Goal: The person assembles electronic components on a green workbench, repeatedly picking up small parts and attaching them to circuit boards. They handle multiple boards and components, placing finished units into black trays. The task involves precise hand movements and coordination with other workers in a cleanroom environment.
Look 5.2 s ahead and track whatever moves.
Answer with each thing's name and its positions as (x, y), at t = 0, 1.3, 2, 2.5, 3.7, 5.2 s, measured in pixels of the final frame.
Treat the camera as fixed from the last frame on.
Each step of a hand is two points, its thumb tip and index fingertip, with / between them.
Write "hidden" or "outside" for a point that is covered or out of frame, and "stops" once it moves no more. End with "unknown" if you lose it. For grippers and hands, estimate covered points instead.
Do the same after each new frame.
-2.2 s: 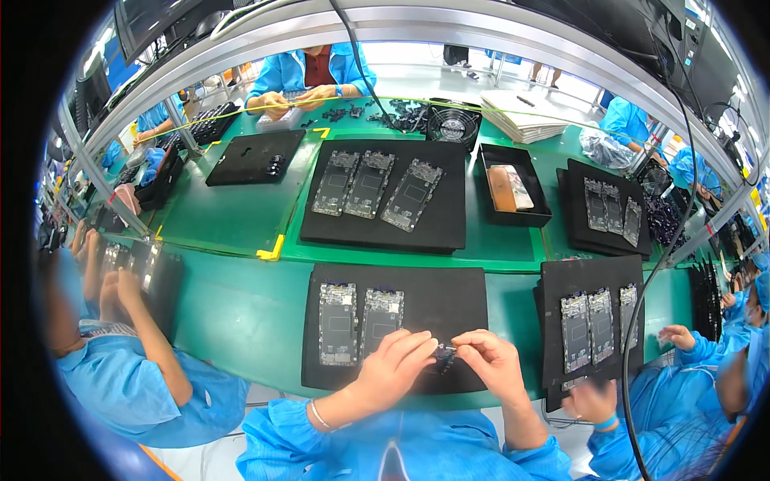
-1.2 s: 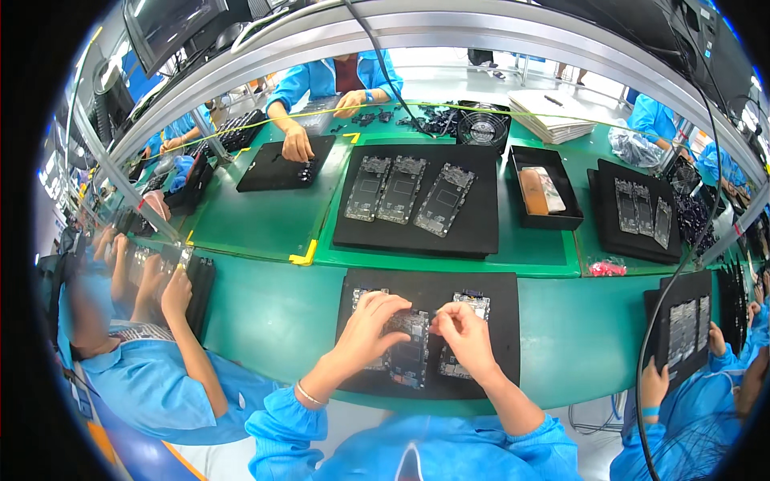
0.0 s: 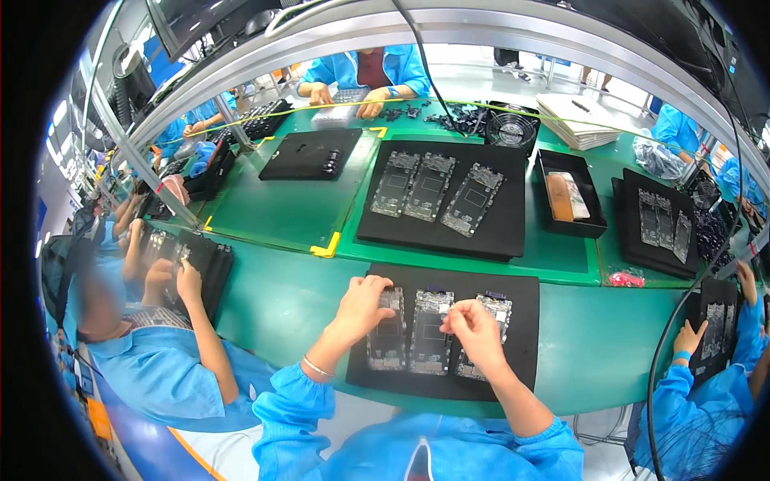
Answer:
black foam tray: (445, 333) (445, 333) (455, 330) (599, 348) (604, 353) (604, 353)
phone circuit board: (484, 337) (484, 337) (484, 335) (628, 349) (637, 348) (637, 348)
phone circuit board: (431, 332) (431, 332) (429, 330) (599, 349) (612, 352) (612, 352)
phone circuit board: (386, 329) (390, 328) (392, 328) (573, 352) (586, 357) (586, 357)
phone circuit board: hidden hidden hidden (378, 342) (414, 355) (381, 328)
left hand: (390, 315)/(388, 284) (387, 317)/(391, 287) (353, 334)/(352, 317) (559, 368)/(546, 347) (397, 346)/(395, 328) (434, 332)/(431, 308)
right hand: (451, 313)/(449, 313) (523, 291)/(523, 288) (523, 340)/(531, 329) (651, 341)/(650, 335) (415, 335)/(416, 326) (459, 317)/(456, 309)

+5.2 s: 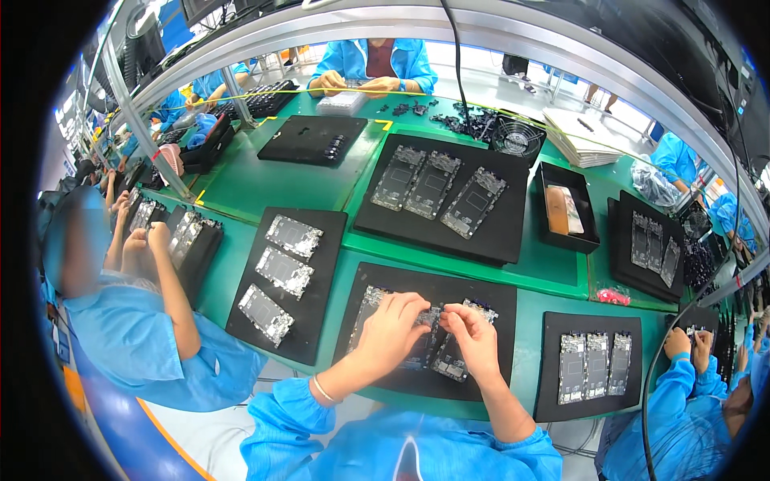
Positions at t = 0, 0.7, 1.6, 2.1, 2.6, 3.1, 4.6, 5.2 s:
phone circuit board: (420, 338) (435, 344) (412, 324) (412, 324) (412, 324) (412, 324) hidden (414, 344)
phone circuit board: (462, 342) (462, 342) (461, 343) (475, 340) (474, 346) (479, 353) hidden (462, 342)
left hand: (425, 330)/(425, 306) (427, 353)/(430, 335) (476, 329)/(484, 296) (482, 332)/(483, 306) (472, 344)/(475, 318) (472, 355)/(477, 333) (447, 302)/(442, 278) (428, 334)/(437, 299)
right hand: (450, 318)/(447, 309) (440, 346)/(445, 338) (508, 323)/(508, 317) (501, 317)/(501, 311) (490, 331)/(492, 325) (490, 343)/(492, 338) (520, 313)/(516, 313) (478, 317)/(476, 314)

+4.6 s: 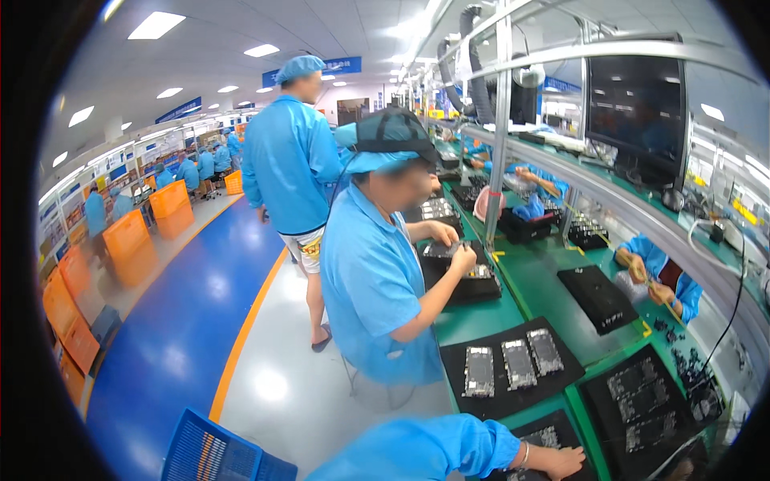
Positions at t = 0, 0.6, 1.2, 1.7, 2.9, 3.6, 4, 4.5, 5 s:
black foam tray: (539, 447) (539, 447) (539, 447) (539, 447) (539, 447) (539, 447) (539, 447) (539, 447) (534, 478)
phone circuit board: (536, 443) (536, 443) (536, 443) (536, 443) (518, 451) (516, 453) (526, 447) (528, 449) (517, 450)
phone circuit board: hidden (533, 480) (537, 479) outside (555, 471) (555, 471) (555, 471) (555, 471) (543, 474)
left hand: outside/(571, 466) outside/(576, 468) outside/(561, 466) outside/(560, 468) (522, 448)/(544, 436) (518, 451)/(539, 438) (531, 443)/(553, 432) (531, 445)/(548, 423) (508, 437)/(513, 426)
right hand: outside outside (555, 476)/(555, 474) (548, 480)/(552, 476) (546, 456)/(546, 455) (536, 455)/(537, 452) outside unknown

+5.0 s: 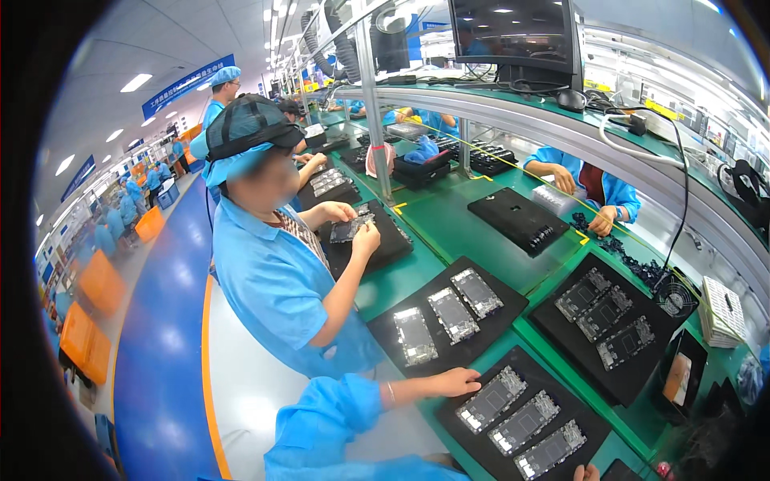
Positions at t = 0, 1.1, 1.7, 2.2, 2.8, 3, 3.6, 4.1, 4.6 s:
black foam tray: (523, 418) outside outside stops
phone circuit board: (491, 399) outside hidden hidden outside stops
phone circuit board: (523, 422) outside hidden hidden outside stops
black foam tray: (448, 320) (448, 320) (449, 323) (484, 382) (532, 431) stops
phone circuit board: (476, 292) (476, 292) (475, 293) (470, 338) (512, 403) (511, 410) (521, 416) (518, 419) (522, 426)
phone circuit board: (452, 315) (452, 315) (451, 313) (481, 371) (556, 419) stops
phone circuit board: (415, 335) (415, 335) (414, 334) (486, 417) (571, 456) (579, 451) stops
left hand: (477, 388)/(478, 375) outside (408, 294)/(401, 290) (439, 406)/(433, 416) (510, 470)/(516, 465) (531, 404)/(551, 380) (521, 411)/(535, 390) (513, 418)/(528, 400) (511, 425)/(526, 410)

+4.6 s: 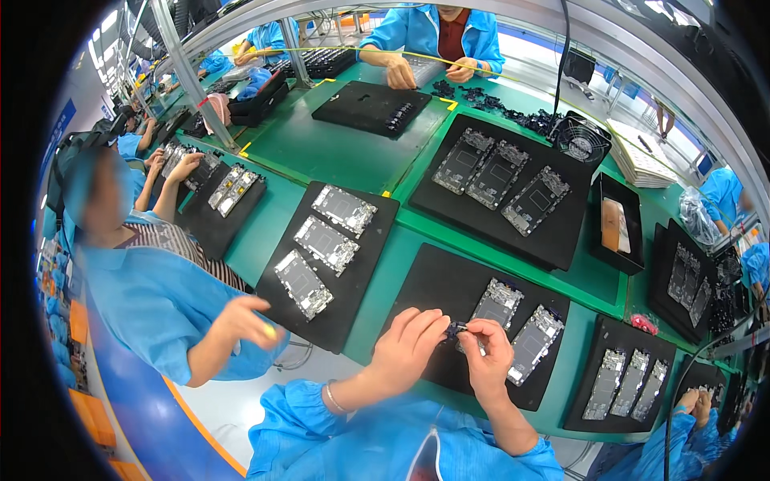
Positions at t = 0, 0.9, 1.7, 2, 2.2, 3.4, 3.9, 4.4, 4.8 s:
phone circuit board: (454, 332) (457, 340) (455, 349) (454, 348) (455, 348) (477, 346) (475, 356) (473, 362) (457, 352)
left hand: (440, 337)/(445, 317) (436, 344)/(447, 330) (438, 356)/(455, 343) (439, 356)/(456, 344) (443, 360)/(457, 346) (464, 353)/(484, 332) (462, 366)/(478, 347) (459, 377)/(476, 361) (449, 355)/(460, 330)
right hand: (458, 336)/(469, 328) (462, 343)/(472, 337) (466, 360)/(480, 350) (468, 359)/(480, 350) (469, 360)/(481, 354) (489, 354)/(500, 344) (485, 365)/(494, 357) (486, 370)/(493, 363) (471, 346)/(474, 337)

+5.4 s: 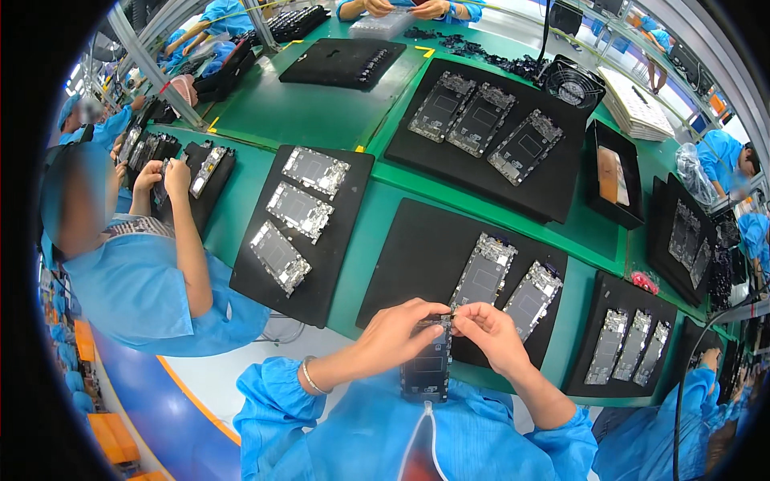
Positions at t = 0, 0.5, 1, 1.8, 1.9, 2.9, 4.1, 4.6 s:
phone circuit board: (426, 357) (432, 360) (451, 346) (452, 357) (452, 356) (440, 364) (453, 331) (458, 333)
left hand: (440, 332)/(445, 310) (448, 333)/(453, 315) (437, 350)/(453, 328) (455, 378)/(471, 366) (455, 378)/(471, 367) (436, 392)/(449, 385) (451, 338)/(457, 322) (453, 342)/(459, 325)
right hand: (458, 321)/(454, 315) (470, 327)/(466, 320) (461, 352)/(469, 343) (484, 375)/(474, 364) (486, 376)/(476, 365) (465, 401)/(463, 387) (474, 332)/(480, 324) (478, 336)/(487, 329)

